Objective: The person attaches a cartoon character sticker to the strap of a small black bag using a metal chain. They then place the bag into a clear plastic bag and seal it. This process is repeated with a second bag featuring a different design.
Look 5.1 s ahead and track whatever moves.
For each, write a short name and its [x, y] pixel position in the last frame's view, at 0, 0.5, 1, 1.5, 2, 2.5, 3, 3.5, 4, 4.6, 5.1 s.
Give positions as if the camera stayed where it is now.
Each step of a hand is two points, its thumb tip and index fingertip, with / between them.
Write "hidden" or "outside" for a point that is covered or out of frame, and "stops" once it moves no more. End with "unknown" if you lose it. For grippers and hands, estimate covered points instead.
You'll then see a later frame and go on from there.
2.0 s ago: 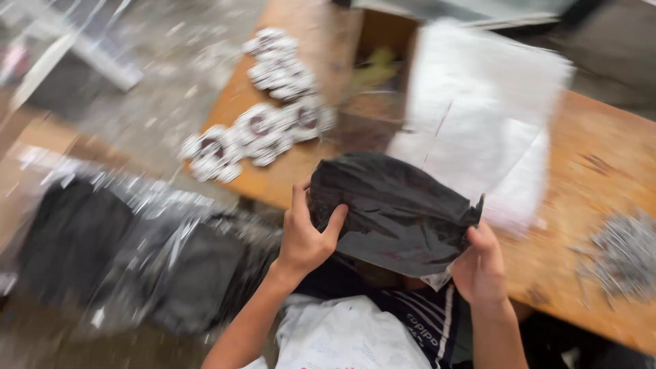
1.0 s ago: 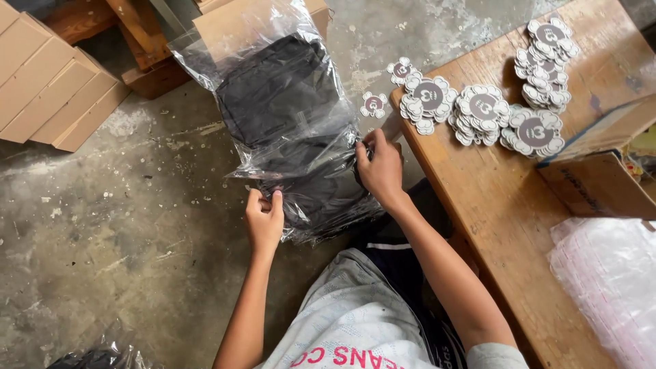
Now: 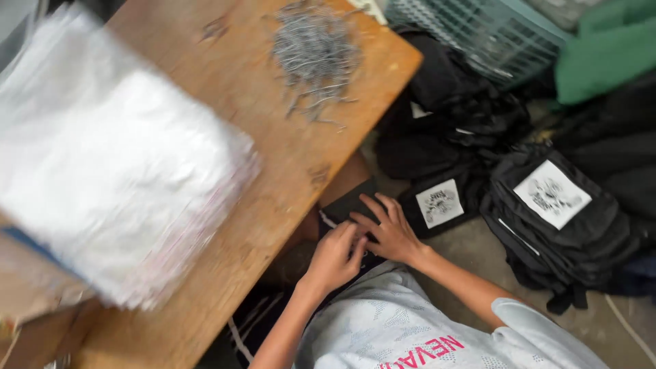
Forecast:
black pouch with white cartoon patch: [439, 203] [453, 196] [461, 148] [163, 219] [112, 192] [130, 177] stops
left hand: [363, 237]/[364, 237] [423, 179]/[420, 168] [423, 158]/[391, 99] [89, 219]/[79, 217] outside [115, 243]/[89, 219] [167, 228]/[156, 207] [93, 315]/[90, 298] outside outside outside
right hand: [357, 235]/[355, 217] [422, 182]/[420, 163] [513, 111]/[518, 113] [153, 135]/[159, 112] [91, 154]/[105, 133] [237, 56]/[234, 58] [256, 51]/[259, 50] outside outside outside outside

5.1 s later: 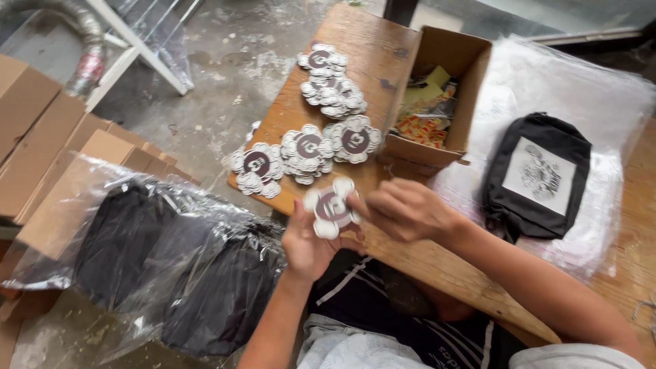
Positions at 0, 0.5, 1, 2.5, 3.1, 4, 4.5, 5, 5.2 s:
black pouch with white cartoon patch: [538, 176] [538, 176] [538, 176] [538, 176] [538, 176] [551, 170] [565, 168] [577, 167] [572, 167]
short metal ball chain: hidden hidden [607, 187] [590, 203] hidden hidden hidden hidden [547, 203]
cartoon bear sticker tag: [332, 207] [640, 189] [631, 184] [617, 195] outside outside outside outside [638, 214]
left hand: [304, 202]/[349, 204] [571, 189]/[573, 184] [559, 189]/[565, 189] [543, 195]/[557, 199] [534, 215]/[551, 220] [539, 209]/[529, 217] [544, 215]/[536, 222] [533, 207]/[527, 211] [524, 196]/[519, 200]
right hand: [363, 200]/[353, 199] [644, 179]/[635, 161] [613, 194]/[615, 194] [620, 192]/[611, 187] [611, 203]/[613, 207] [565, 210]/[567, 220] [572, 213]/[567, 221] [560, 223]/[560, 228] [566, 228]/[565, 225]

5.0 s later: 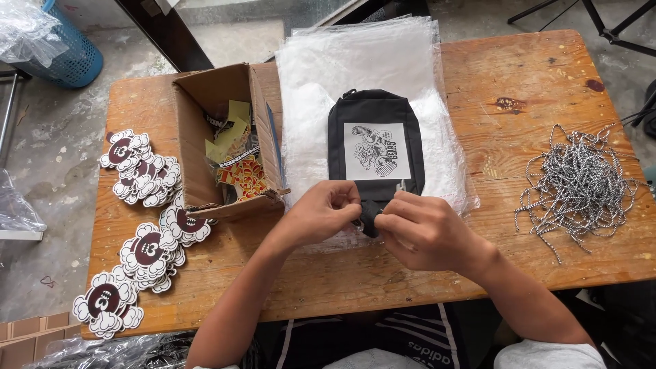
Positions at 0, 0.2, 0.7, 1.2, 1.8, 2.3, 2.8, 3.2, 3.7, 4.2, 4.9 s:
short metal ball chain: hidden [366, 202] [370, 200] [377, 197] [385, 193] [377, 192] [375, 193] [379, 192] [380, 188] [373, 184] [373, 185]
cartoon bear sticker tag: [402, 189] [390, 213] [390, 210] [392, 206] [399, 174] [399, 172] [392, 180] [393, 181] [392, 181] [387, 185] [384, 187]
left hand: [360, 210]/[359, 216] [347, 204]/[345, 211] [357, 193]/[355, 197] [362, 196]/[361, 201] [364, 185]/[364, 190] [361, 184]/[363, 180] [363, 182]/[372, 177] [368, 185]/[374, 181] [372, 187]/[377, 184] [373, 185]/[367, 181] [372, 183]/[363, 181]
right hand: [377, 223]/[379, 227] [392, 217]/[387, 217] [396, 200]/[381, 194] [392, 236]/[377, 192] [409, 199]/[395, 180] [414, 182]/[408, 179] [407, 188]/[386, 176] [393, 176]/[389, 175] [389, 168]/[388, 162] [375, 178]/[373, 173] [377, 176]/[371, 172]

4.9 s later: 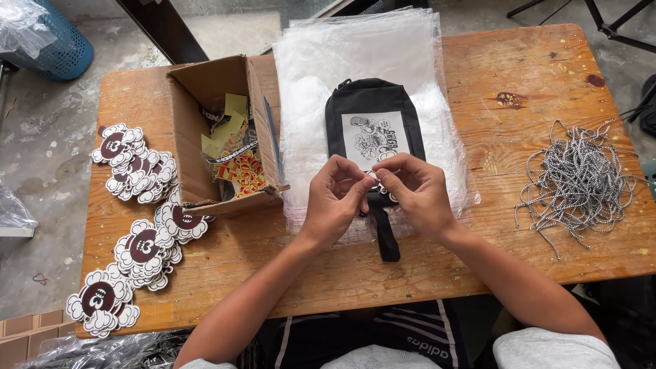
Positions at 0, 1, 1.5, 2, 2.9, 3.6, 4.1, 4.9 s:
left hand: [373, 178]/[363, 176] [371, 181]/[373, 173] [369, 181]/[374, 181] [375, 184]/[379, 180] [370, 188]/[373, 189] [374, 188]/[376, 188] [373, 182]/[375, 185] [369, 183]/[368, 184]
right hand: [378, 171]/[372, 167] [383, 179]/[381, 183] [384, 177]/[382, 183] [381, 185]/[379, 189] [380, 184]/[379, 187] [383, 185]/[383, 187] [376, 186]/[376, 185] [390, 176]/[384, 184]

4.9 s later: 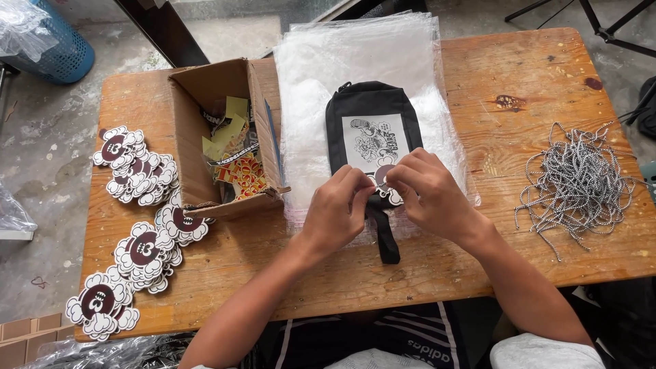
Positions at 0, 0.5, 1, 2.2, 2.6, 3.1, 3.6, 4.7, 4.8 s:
black pouch with white cartoon patch: [374, 144] [374, 144] [375, 148] [462, 245] [486, 253] [467, 277] [425, 189] [409, 140] [410, 141]
short metal ball chain: [375, 191] [372, 193] [368, 195] [486, 310] [517, 322] [520, 350] [443, 247] hidden hidden
cartoon bear sticker tag: [387, 178] [388, 177] [379, 162] [472, 265] [498, 272] [484, 293] [431, 195] [411, 144] [410, 146]
clear self-seal plastic bag: hidden hidden hidden [368, 145] [372, 148] [383, 151] [395, 174] [386, 166] [387, 168]
thin adhesive backing strip: hidden hidden hidden hidden hidden hidden hidden [309, 239] [301, 288]
left hand: [371, 186]/[371, 186] [368, 184]/[364, 182] [349, 171]/[327, 150] [352, 221]/[349, 201] [349, 207]/[348, 209] [382, 205]/[375, 208] [416, 238]/[415, 237] [317, 263]/[323, 259] [320, 263]/[322, 262]
right hand: [392, 179]/[387, 187] [399, 190]/[400, 185] [411, 169]/[425, 134] [502, 291]/[497, 260] [539, 302]/[526, 270] [532, 317]/[518, 289] [459, 227]/[454, 201] [421, 213]/[447, 203] [422, 231]/[445, 215]

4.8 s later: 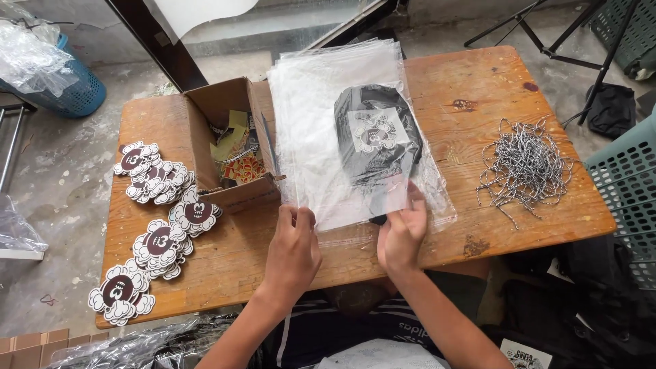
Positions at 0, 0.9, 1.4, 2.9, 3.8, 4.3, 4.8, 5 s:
clear self-seal plastic bag: [357, 148] [351, 155] [331, 152] [354, 142] [358, 146] [355, 147] [357, 138] [355, 135]
left hand: [309, 232]/[310, 227] [374, 200]/[361, 169] [270, 203]/[257, 180] [356, 223]/[359, 212] [368, 208]/[375, 190] [310, 241]/[318, 220] [301, 225]/[316, 216] [310, 201]/[310, 200]
right hand: [392, 201]/[410, 188] [366, 179]/[370, 149] [234, 134]/[231, 132] [439, 238]/[428, 221] [363, 168]/[370, 138] [452, 233]/[450, 222] [447, 192]/[440, 193] [442, 170]/[438, 182]

